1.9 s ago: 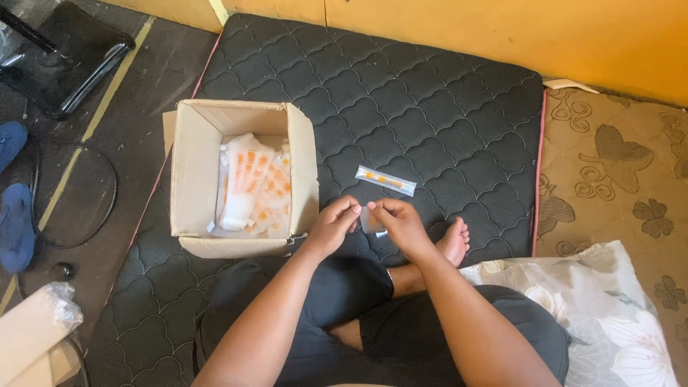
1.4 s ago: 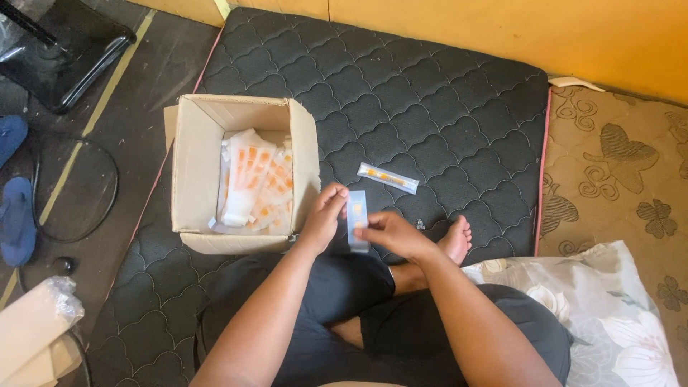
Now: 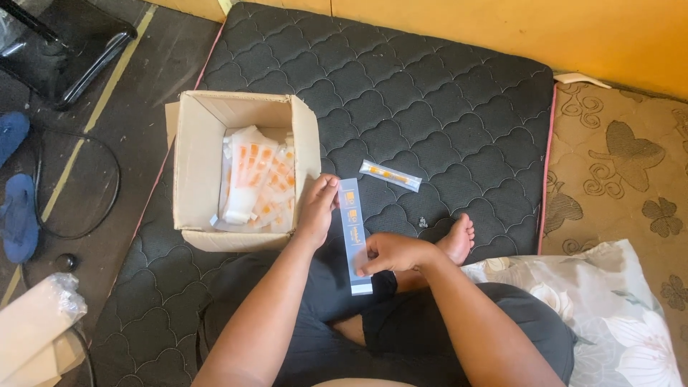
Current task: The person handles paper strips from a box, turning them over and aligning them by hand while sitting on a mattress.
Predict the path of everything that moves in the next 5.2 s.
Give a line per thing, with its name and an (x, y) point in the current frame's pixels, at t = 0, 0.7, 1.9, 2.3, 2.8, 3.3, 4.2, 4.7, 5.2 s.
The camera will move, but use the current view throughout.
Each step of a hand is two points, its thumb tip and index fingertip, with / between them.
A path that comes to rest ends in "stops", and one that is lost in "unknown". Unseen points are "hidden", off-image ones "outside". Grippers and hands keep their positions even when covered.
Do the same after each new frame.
translucent strip with orange print and white tab: (355, 236) (355, 237) (394, 198) (403, 195) (393, 189) (386, 185) (380, 179) stops
left hand: (335, 179)/(341, 188) (336, 179)/(342, 191) (355, 184)/(358, 185) (371, 205)/(366, 200) (352, 192)/(349, 188) (344, 188)/(343, 185) (337, 179)/(338, 181) (334, 174)/(335, 177) (333, 175)/(335, 177)
right hand: (358, 274)/(355, 271) (358, 275)/(356, 272) (362, 208)/(364, 208) (376, 202)/(377, 207) (401, 189)/(401, 198) (442, 184)/(438, 179) (437, 185)/(436, 179) stops

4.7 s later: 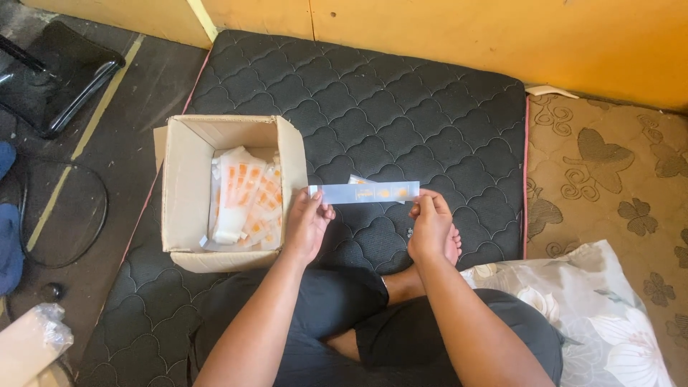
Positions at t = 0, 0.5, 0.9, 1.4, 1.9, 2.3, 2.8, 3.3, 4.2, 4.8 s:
translucent strip with orange print and white tab: (364, 192) (365, 192) (367, 192) (370, 190) (360, 200) (384, 207) (380, 206) (371, 197) (366, 197) (365, 197)
left hand: (321, 191)/(322, 193) (320, 191)/(322, 194) (322, 193)/(324, 194) (325, 195)/(329, 194) (339, 205)/(335, 202) (355, 223)/(348, 204) (350, 215)/(348, 208) (336, 206)/(333, 201) (327, 199)/(324, 196) (324, 198)/(322, 195)
right hand: (418, 200)/(417, 193) (419, 201)/(417, 193) (421, 201)/(420, 192) (421, 198)/(422, 191) (370, 218)/(363, 210) (359, 215)/(362, 226) (360, 212)/(364, 220) (390, 200)/(390, 207) (419, 194)/(406, 180) (418, 194)/(404, 181)

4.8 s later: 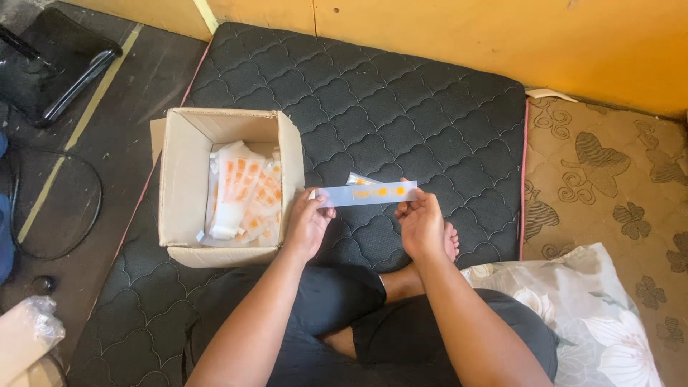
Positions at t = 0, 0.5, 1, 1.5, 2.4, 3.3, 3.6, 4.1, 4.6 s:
translucent strip with orange print and white tab: (365, 195) (365, 194) (348, 209) (359, 213) (341, 222) (339, 222) (340, 222) (340, 222) (384, 198)
left hand: (324, 195)/(323, 192) (323, 194)/(322, 190) (346, 209)/(346, 206) (358, 212)/(356, 214) (334, 197)/(333, 198) (332, 195)/(331, 198) (332, 195)/(332, 197) (333, 196)/(333, 199) (351, 203)/(356, 212)
right hand: (418, 193)/(405, 180) (418, 193)/(405, 183) (364, 212)/(368, 196) (361, 216)/(360, 217) (341, 250)/(341, 247) (348, 277)/(344, 266) (348, 278)/(341, 265) (344, 278)/(339, 263) (361, 213)/(364, 204)

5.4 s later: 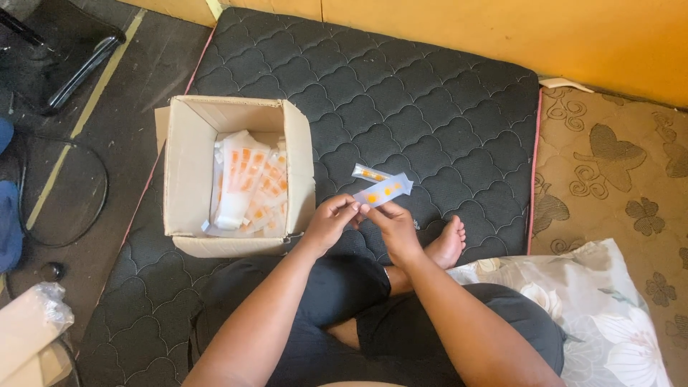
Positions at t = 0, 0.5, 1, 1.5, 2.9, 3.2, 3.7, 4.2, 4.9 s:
translucent strip with orange print and white tab: (383, 191) (388, 190) (386, 185) (386, 184) (388, 180) (386, 181) (361, 199) (369, 212) (354, 222)
left hand: (359, 204)/(361, 212) (336, 195)/(335, 206) (331, 191)/(331, 201) (331, 187)/(334, 196) (332, 182)/(339, 188) (331, 182)/(338, 189) (339, 188)/(347, 200) (357, 202)/(359, 215) (334, 187)/(338, 198)
right hand: (356, 206)/(357, 197) (402, 184)/(399, 172) (435, 177)/(425, 165) (435, 178)/(425, 163) (436, 177)/(426, 163) (434, 177)/(425, 165) (378, 196)/(373, 191) (372, 201)/(370, 219) (354, 221)/(350, 234)

